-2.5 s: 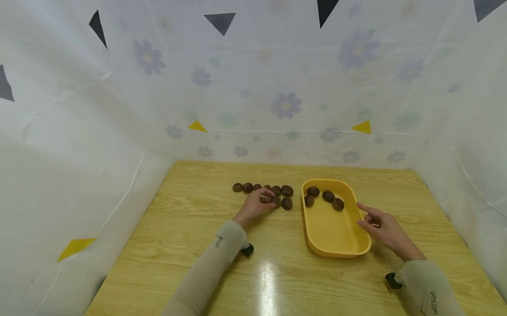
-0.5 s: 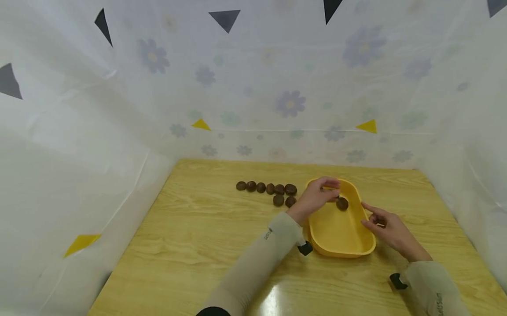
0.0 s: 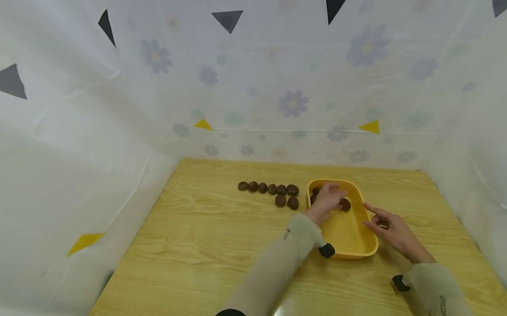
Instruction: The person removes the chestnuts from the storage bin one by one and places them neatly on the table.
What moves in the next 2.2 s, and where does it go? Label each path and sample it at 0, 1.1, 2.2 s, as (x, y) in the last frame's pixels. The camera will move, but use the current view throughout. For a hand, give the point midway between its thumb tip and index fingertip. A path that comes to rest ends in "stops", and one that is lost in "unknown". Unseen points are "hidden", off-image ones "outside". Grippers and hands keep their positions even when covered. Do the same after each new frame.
brown chestnut: (345, 205) (351, 209) (357, 202)
left hand: (347, 189) (358, 207) (364, 202)

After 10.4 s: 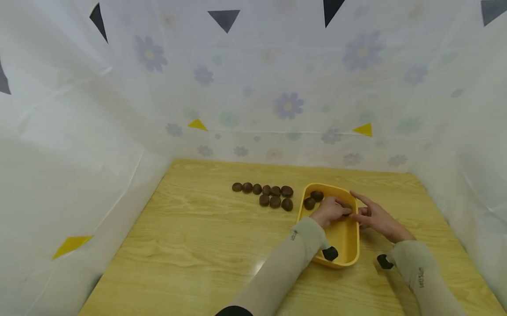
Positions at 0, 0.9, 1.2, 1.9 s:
brown chestnut: (347, 212) (348, 206) (350, 200) (331, 183)
left hand: (354, 211) (355, 204) (357, 197) (337, 183)

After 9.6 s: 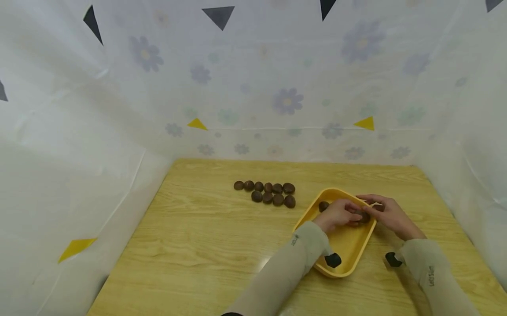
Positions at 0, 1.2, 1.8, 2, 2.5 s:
brown chestnut: (364, 216) (356, 207) (350, 200) (344, 200) hidden
left hand: (365, 214) (358, 205) (350, 198) (345, 197) unknown

